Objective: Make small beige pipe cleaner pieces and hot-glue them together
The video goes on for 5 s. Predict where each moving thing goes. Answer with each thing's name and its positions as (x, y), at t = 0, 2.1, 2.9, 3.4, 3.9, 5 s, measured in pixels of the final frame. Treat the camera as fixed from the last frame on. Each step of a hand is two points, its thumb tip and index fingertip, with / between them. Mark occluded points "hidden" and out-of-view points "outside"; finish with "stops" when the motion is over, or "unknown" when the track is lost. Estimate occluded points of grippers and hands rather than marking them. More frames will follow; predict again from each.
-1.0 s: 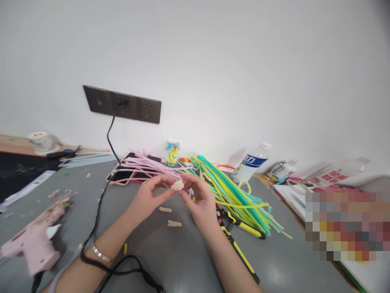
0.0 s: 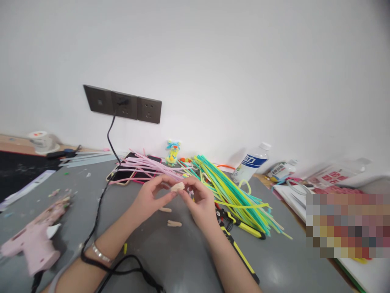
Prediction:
beige pipe cleaner bundle: (177, 187) (165, 179) (167, 180) stops
pink hot glue gun: (34, 238) (182, 184) (199, 190) (200, 190) (201, 188) (205, 188)
left hand: (176, 192)/(176, 186) (167, 180)/(164, 179) (163, 183)/(165, 179) stops
right hand: (179, 189)/(178, 188) (163, 212)/(172, 211) (199, 200)/(189, 201) (198, 202)/(188, 203) (198, 201)/(191, 202) (201, 198)/(193, 202)

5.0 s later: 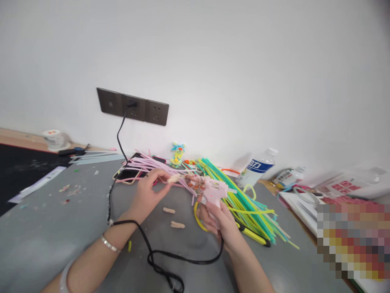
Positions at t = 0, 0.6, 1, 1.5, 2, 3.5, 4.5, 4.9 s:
pink hot glue gun: (210, 190) (206, 193) (209, 191) (206, 194) (207, 192) hidden (42, 233) (42, 233)

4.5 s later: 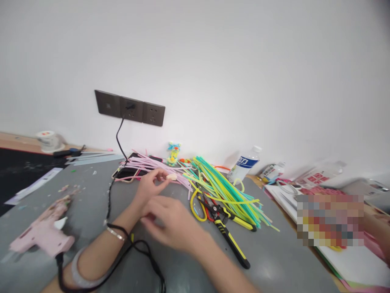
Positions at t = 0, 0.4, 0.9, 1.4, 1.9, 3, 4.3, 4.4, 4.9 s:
beige pipe cleaner bundle: (172, 177) (173, 178) (177, 180) (182, 188) (183, 190) (184, 188) (182, 190) stops
small beige pipe cleaner piece: (173, 219) (172, 219) (194, 183) (194, 185) (187, 188) hidden hidden hidden hidden
left hand: (169, 179)/(168, 179) (170, 180)/(169, 180) (172, 182)/(171, 180) (177, 189)/(176, 187) (178, 191)/(178, 188) (176, 189)/(177, 187) (177, 192)/(178, 190) stops
right hand: (141, 222)/(140, 222) (176, 220)/(173, 221) (197, 180)/(198, 181) (196, 182)/(197, 184) (191, 186)/(191, 189) (198, 181)/(193, 178) (189, 189)/(190, 191) stops

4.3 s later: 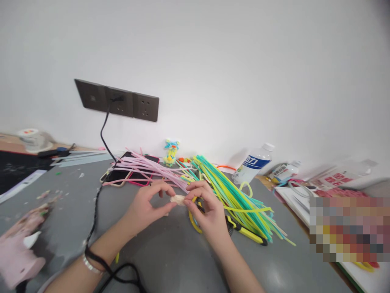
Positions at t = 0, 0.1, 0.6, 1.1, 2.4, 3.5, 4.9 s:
beige pipe cleaner bundle: (177, 199) (177, 199) (177, 201) (176, 202) (180, 205) (180, 211) (179, 206)
left hand: (171, 201)/(172, 198) (171, 201)/(173, 198) (172, 202)/(173, 201) (173, 203)/(177, 198) (173, 204)/(178, 205) (177, 210)/(179, 210) (173, 206)/(176, 205)

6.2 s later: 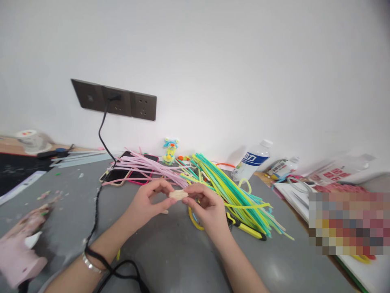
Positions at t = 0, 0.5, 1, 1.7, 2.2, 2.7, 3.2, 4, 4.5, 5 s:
beige pipe cleaner bundle: (179, 195) (178, 193) (179, 194) (179, 192) (178, 192) (178, 193) (178, 193) (176, 189) (178, 188) (176, 157)
left hand: (175, 200)/(172, 195) (175, 198)/(171, 194) (175, 198)/(172, 194) (171, 194)/(174, 187) (170, 194)/(173, 188) (168, 193)/(172, 191) (168, 194)/(172, 192) (168, 191)/(170, 188) (170, 194)/(171, 189) (164, 186)/(163, 175)
right hand: (183, 198)/(185, 194) (183, 197)/(186, 195) (184, 197)/(185, 190) (186, 196)/(186, 197) (185, 196)/(186, 197) (185, 197)/(185, 200) (185, 197)/(186, 197) (182, 198)/(185, 183) (175, 193)/(173, 187) (174, 160)/(177, 160)

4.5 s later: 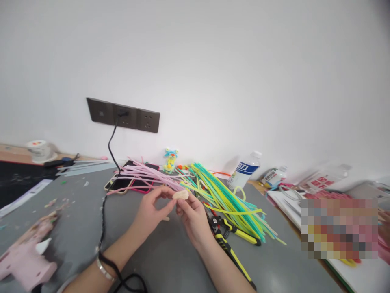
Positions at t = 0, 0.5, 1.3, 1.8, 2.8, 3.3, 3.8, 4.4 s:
beige pipe cleaner bundle: (180, 195) (177, 167) (176, 162) (176, 162) (179, 189) (178, 195) (179, 199) (178, 201)
left hand: (173, 200)/(174, 196) (168, 193)/(167, 183) (167, 195)/(170, 191) (167, 195)/(170, 191) (174, 199)/(171, 185) (175, 199)/(173, 195) (175, 203)/(173, 199) (175, 205)/(175, 198)
right hand: (179, 199)/(176, 195) (175, 169)/(178, 169) (173, 165)/(176, 165) (173, 164)/(176, 164) (176, 193)/(176, 189) (175, 202)/(177, 196) (183, 204)/(185, 193) (184, 205)/(185, 199)

